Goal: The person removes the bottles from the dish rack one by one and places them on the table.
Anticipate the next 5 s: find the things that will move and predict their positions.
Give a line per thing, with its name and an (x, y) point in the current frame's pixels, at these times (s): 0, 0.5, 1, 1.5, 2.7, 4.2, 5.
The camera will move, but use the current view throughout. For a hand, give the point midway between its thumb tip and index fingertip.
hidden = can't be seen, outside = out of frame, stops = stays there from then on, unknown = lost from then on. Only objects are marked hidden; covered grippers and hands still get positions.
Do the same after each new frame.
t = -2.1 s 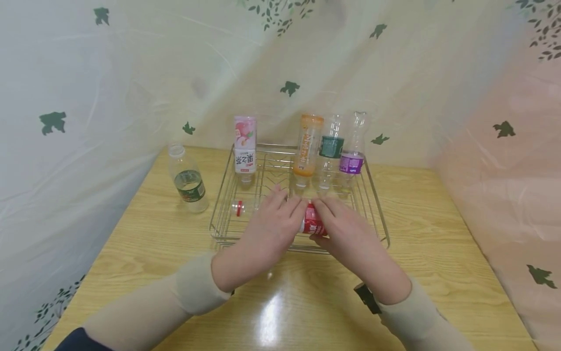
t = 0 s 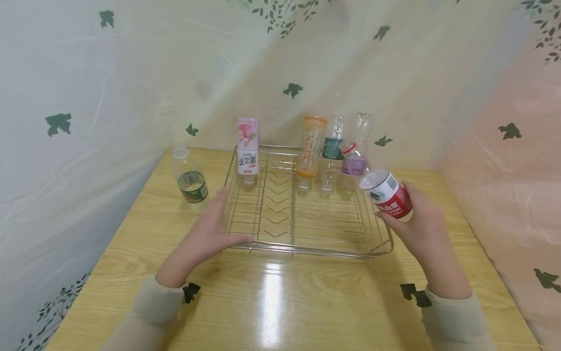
clear bottle with red and white label: (380, 185) (406, 180) (418, 186) (415, 200) (408, 204) (396, 199) (396, 199)
right hand: (390, 200) (410, 194) (407, 201) (401, 205) (397, 211) (435, 181) (420, 168)

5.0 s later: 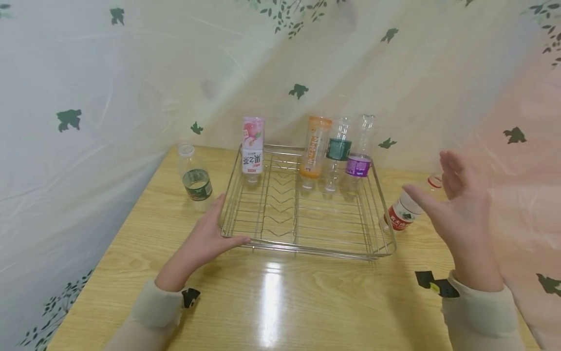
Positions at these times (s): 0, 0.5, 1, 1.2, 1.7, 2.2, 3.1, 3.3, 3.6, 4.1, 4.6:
right hand: (425, 170) (399, 165) (361, 162) (352, 160) (321, 160) (300, 157) (275, 156) (270, 155) (264, 155) (253, 157) (248, 158)

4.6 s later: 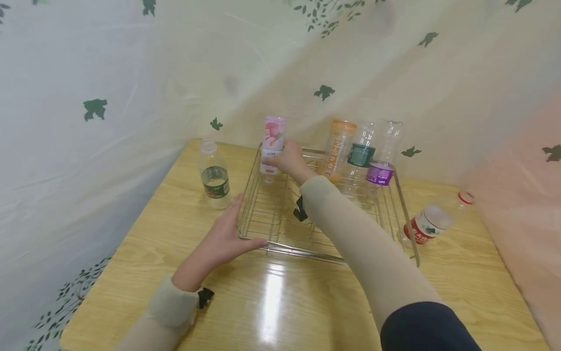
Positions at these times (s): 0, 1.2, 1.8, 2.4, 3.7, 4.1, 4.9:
pink peach tea bottle: (273, 149) (275, 137) (291, 138) (316, 156) (332, 201) (331, 216) (327, 244)
right hand: (268, 158) (275, 146) (289, 150) (315, 166) (340, 214) (342, 227) (337, 248)

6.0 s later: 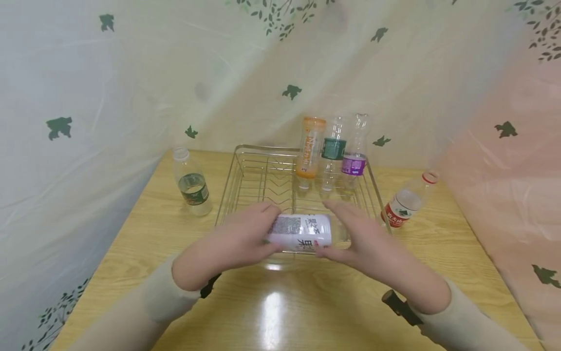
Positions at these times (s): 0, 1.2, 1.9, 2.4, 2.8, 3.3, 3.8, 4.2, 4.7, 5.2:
pink peach tea bottle: (300, 232) (236, 204) (192, 205) (181, 208) (183, 209) (185, 211) (188, 213) stops
left hand: (283, 233) (227, 216) (195, 216) (184, 215) (187, 216) (189, 218) (191, 220) (193, 221) (192, 219) (185, 214)
right hand: (320, 226) (378, 227) stops

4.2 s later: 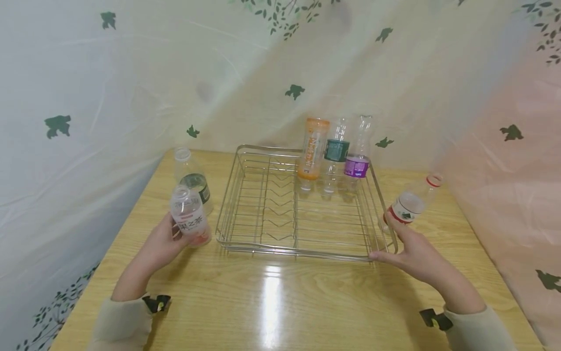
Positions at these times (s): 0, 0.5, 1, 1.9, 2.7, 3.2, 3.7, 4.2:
left hand: (194, 222) (193, 220) (186, 215) (181, 198) (186, 186) (199, 177) (244, 178) (271, 175)

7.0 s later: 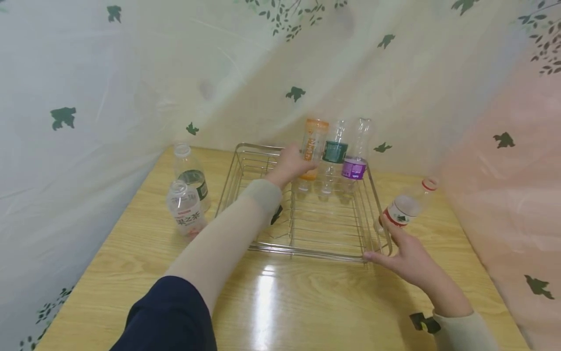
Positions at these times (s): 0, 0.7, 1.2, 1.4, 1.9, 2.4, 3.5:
clear bottle with orange label: (312, 153) (312, 153) (313, 153) (313, 153) (316, 148) (326, 143) (334, 159)
left hand: (312, 159) (316, 161) (314, 162) (314, 161) (317, 157) (324, 153) (326, 173)

